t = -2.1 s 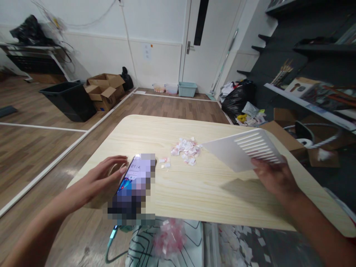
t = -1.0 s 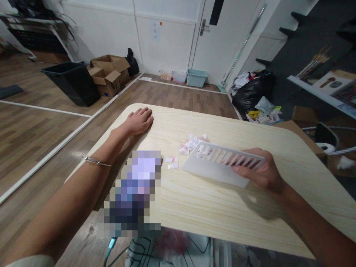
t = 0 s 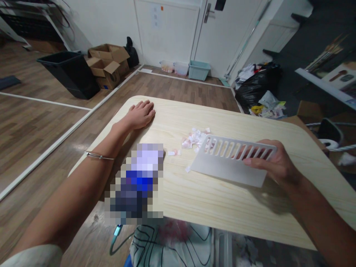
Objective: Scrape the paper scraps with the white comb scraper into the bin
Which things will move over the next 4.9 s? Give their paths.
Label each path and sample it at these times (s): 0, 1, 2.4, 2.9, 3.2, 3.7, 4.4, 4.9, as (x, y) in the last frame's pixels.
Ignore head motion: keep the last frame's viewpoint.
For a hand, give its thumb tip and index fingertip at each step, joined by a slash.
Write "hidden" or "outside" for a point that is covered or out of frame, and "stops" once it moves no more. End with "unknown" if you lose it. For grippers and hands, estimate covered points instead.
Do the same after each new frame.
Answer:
white comb scraper: (233, 160) (283, 165) (211, 162) (201, 158) (205, 182) (220, 169) (227, 163) (226, 167)
white paper scrap: (189, 169) (227, 184) hidden hidden hidden hidden hidden hidden
left hand: (153, 110)/(154, 104) (153, 109)/(154, 104) (154, 110)/(154, 105) (154, 110)/(155, 105) (154, 111)/(155, 105) (155, 112)/(156, 108) (160, 116)/(162, 114) (160, 118)/(162, 112)
right hand: (236, 157)/(236, 159) (286, 166)/(293, 165) (220, 165)/(220, 166) (210, 161)/(211, 162) (213, 187)/(215, 189) (225, 174)/(225, 174) (232, 165)/(232, 164) (233, 168)/(233, 168)

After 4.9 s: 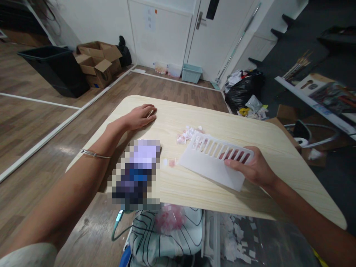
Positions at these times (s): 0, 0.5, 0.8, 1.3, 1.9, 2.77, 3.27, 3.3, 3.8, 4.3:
white comb scraper: (215, 159) (273, 186) (264, 174) (245, 162) (199, 160) (288, 213) (291, 205) (292, 204) (210, 153) (211, 155)
white paper scrap: (166, 162) (166, 162) (166, 162) (166, 162) (166, 173) hidden hidden hidden hidden hidden
right hand: (221, 159)/(221, 160) (275, 175)/(276, 179) (271, 175)/(273, 175) (251, 166)/(253, 163) (205, 164)/(205, 163) (296, 209)/(294, 205) unknown

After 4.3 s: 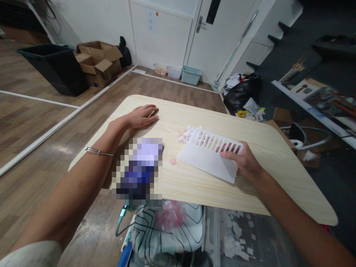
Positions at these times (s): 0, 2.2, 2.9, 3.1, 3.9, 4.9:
white comb scraper: (211, 154) (276, 199) (212, 159) (209, 155) (202, 169) (241, 145)
pink paper scrap: (173, 161) (173, 161) (173, 161) (173, 161) (168, 182) hidden
left hand: (158, 118)/(159, 112) (142, 170)/(146, 136) (141, 170)/(146, 137) (141, 169)/(146, 135) (140, 150)/(144, 133) (138, 148)/(144, 137)
right hand: (217, 154)/(217, 153) (279, 192)/(276, 189) (214, 160)/(215, 160) (211, 156)/(214, 156) (208, 169)/(210, 172) (242, 147)/(245, 148)

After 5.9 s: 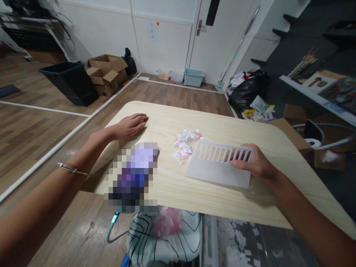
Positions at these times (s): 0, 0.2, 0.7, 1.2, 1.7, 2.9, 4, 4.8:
white comb scraper: (220, 163) (217, 159) (217, 159) (221, 171) (224, 175) (225, 178) (227, 185) (216, 173)
left hand: (147, 124)/(149, 119) (148, 119)/(151, 113) (147, 114)/(149, 109) (147, 118)/(148, 112) stops
right hand: (222, 162)/(225, 163) (219, 160)/(222, 160) (218, 161)/(222, 163) (223, 173)/(226, 174) (225, 178)/(228, 179) (228, 181)/(229, 180) (230, 187)/(230, 187) (218, 176)/(217, 176)

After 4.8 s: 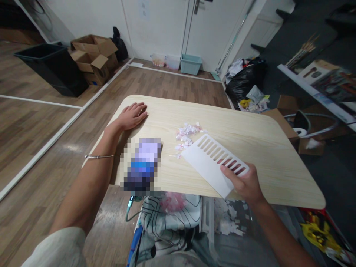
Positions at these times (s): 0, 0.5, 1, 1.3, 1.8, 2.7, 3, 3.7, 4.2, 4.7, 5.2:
white comb scraper: (215, 162) (211, 166) (234, 174) (246, 179) (260, 159) (240, 181) (225, 179) (279, 211) (226, 161) (227, 169) (220, 170)
right hand: (216, 165)/(215, 165) (214, 170)/(212, 169) (236, 176)/(236, 176) (250, 179)/(251, 180) (260, 165)/(264, 164) (248, 188)/(240, 179) (231, 183)/(224, 178) (295, 212)/(276, 206) (228, 166)/(223, 161) (233, 172)/(227, 168) (228, 174)/(223, 176)

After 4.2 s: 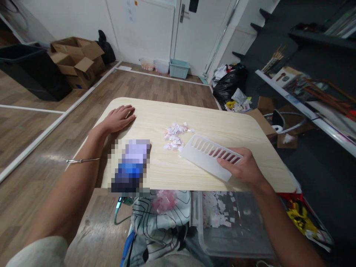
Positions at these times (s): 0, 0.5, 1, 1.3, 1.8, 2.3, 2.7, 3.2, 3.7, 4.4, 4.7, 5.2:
white comb scraper: (210, 156) (212, 163) (205, 164) (201, 167) (236, 185) (253, 198) (208, 158) (204, 160) (196, 191) (203, 168) (202, 190) (203, 159)
right hand: (213, 160)/(208, 156) (216, 165)/(212, 162) (212, 167)/(208, 170) (208, 169)/(202, 168) (245, 192)/(238, 183) (263, 199)/(253, 195) (218, 161)/(209, 163) (213, 163)/(203, 167) (210, 191)/(194, 195) (214, 168)/(201, 172) (215, 188)/(200, 193) (211, 159)/(200, 162)

